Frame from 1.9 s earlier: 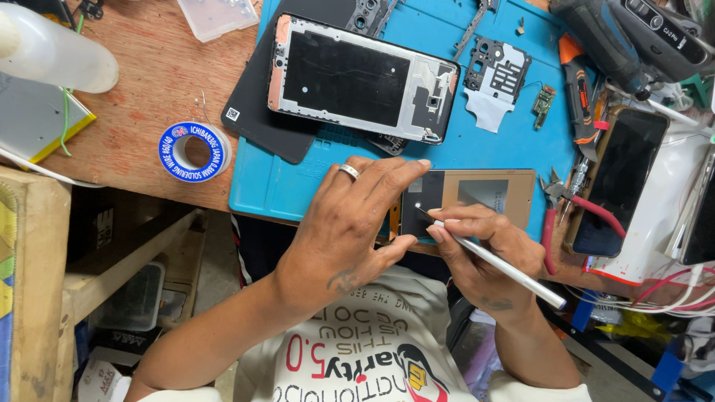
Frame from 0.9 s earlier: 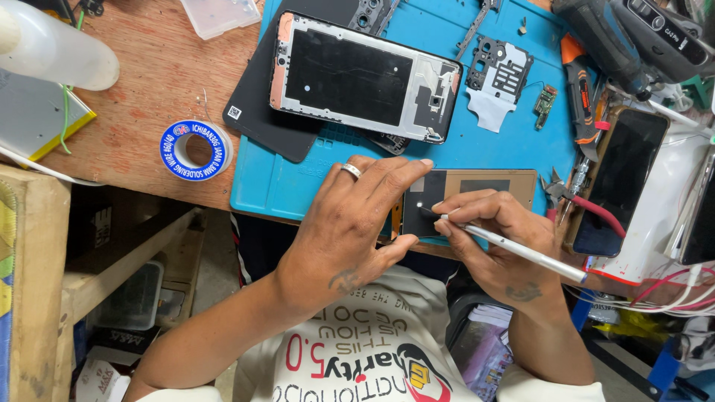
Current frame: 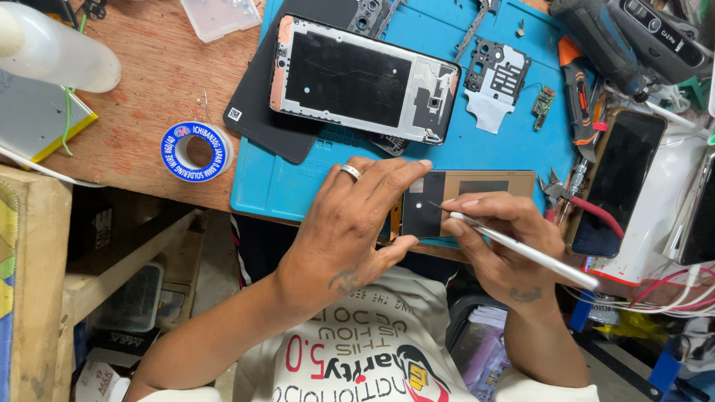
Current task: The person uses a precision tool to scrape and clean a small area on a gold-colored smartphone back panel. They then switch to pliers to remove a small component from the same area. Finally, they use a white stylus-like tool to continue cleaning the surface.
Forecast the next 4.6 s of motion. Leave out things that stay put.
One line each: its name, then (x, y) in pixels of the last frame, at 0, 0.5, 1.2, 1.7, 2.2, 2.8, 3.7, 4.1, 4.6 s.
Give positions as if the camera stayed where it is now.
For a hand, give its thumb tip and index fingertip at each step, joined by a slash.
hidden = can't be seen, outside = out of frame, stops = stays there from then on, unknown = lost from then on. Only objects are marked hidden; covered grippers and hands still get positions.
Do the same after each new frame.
silver precision craft knife: (515, 246) (501, 253) (501, 248) (502, 248) (499, 254) (497, 254) stops
right hand: (451, 224)/(470, 208) (440, 227)/(456, 221) (439, 221)/(453, 213) (440, 219)/(451, 214) (439, 219)/(451, 215) (436, 221)/(449, 216) (432, 229)/(439, 215) (431, 232)/(440, 213) (427, 234)/(441, 214)

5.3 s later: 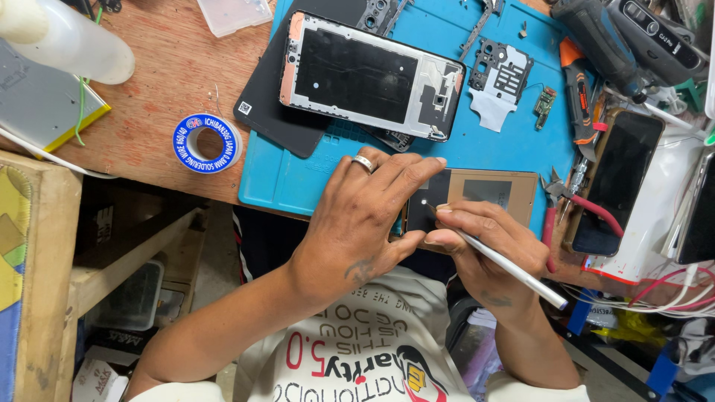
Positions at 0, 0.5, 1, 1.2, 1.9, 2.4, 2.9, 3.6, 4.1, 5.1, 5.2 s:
silver precision craft knife: (496, 258) (487, 266) (481, 269) (478, 269) (479, 267) (484, 264) (503, 245) (505, 245) (502, 246) stops
left hand: (421, 243)/(439, 160) (420, 241)/(439, 158) (421, 240)/(440, 157) (421, 241)/(439, 158) (422, 242)/(440, 158) (423, 241)/(439, 157) (420, 242)/(439, 158) (421, 243)/(440, 159) (422, 242)/(441, 158) (421, 243)/(427, 205) (420, 242)/(425, 205)
right hand: (431, 232)/(446, 209) (425, 242)/(443, 215) (427, 237)/(445, 218) (424, 238)/(444, 217) (427, 237)/(447, 221) (432, 232)/(449, 218) (444, 233)/(453, 211) (448, 236)/(462, 217) stops

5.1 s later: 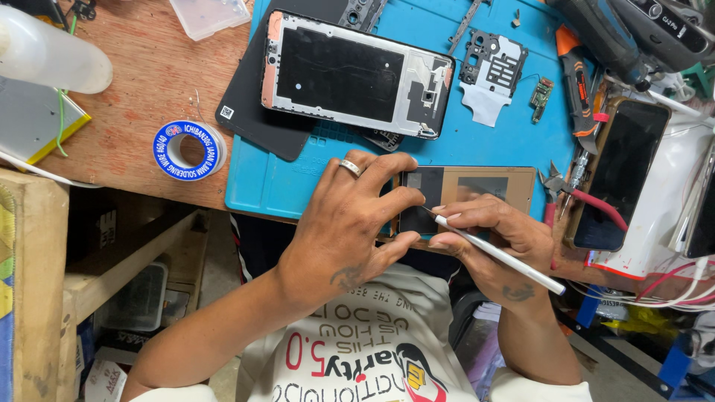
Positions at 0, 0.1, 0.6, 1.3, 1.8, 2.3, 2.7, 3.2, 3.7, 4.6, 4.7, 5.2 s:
silver precision craft knife: (494, 251) (494, 252) (492, 261) (502, 262) (500, 263) (495, 263) (495, 264) (492, 260) (494, 265) (511, 235) (511, 235) (505, 237)
left hand: (412, 244)/(416, 205) (411, 243)/(415, 205) (417, 235)/(418, 192) (427, 213)/(423, 200) (421, 215)/(422, 198) (420, 208)/(421, 195) (414, 206)/(418, 190) (406, 210)/(423, 195) (352, 194)/(366, 186) (413, 255)/(423, 170) (411, 252)/(423, 171) (411, 252)/(424, 176)
right hand: (435, 240)/(452, 222) (437, 240)/(454, 222) (440, 242)/(462, 225) (449, 241)/(475, 223) (448, 242)/(474, 224) (444, 240)/(470, 224) (443, 240)/(469, 225) (439, 236)/(467, 221) (447, 233)/(469, 223) (446, 222)/(459, 210) stops

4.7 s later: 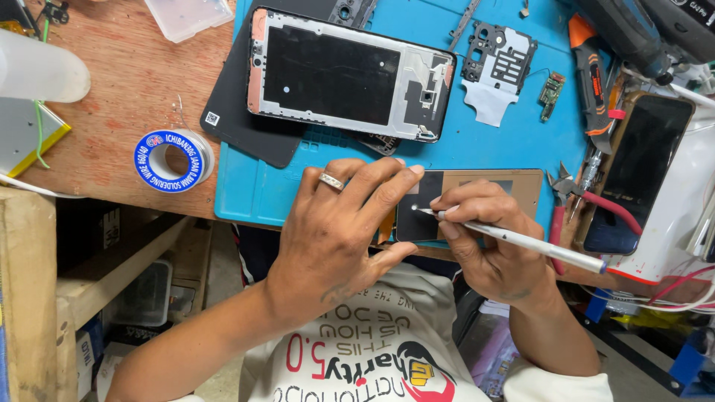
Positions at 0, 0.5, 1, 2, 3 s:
silver precision craft knife: (512, 238) (506, 240) (506, 242) (662, 263) (591, 219)
left hand: (406, 255)/(414, 171) (405, 256)/(415, 176) (406, 259)/(419, 176) (437, 256)/(469, 183) (459, 245)/(476, 181)
right hand: (441, 220)/(454, 209) (438, 222)/(450, 211) (437, 222)/(448, 212) (601, 253)/(587, 237) (548, 245)/(596, 197)

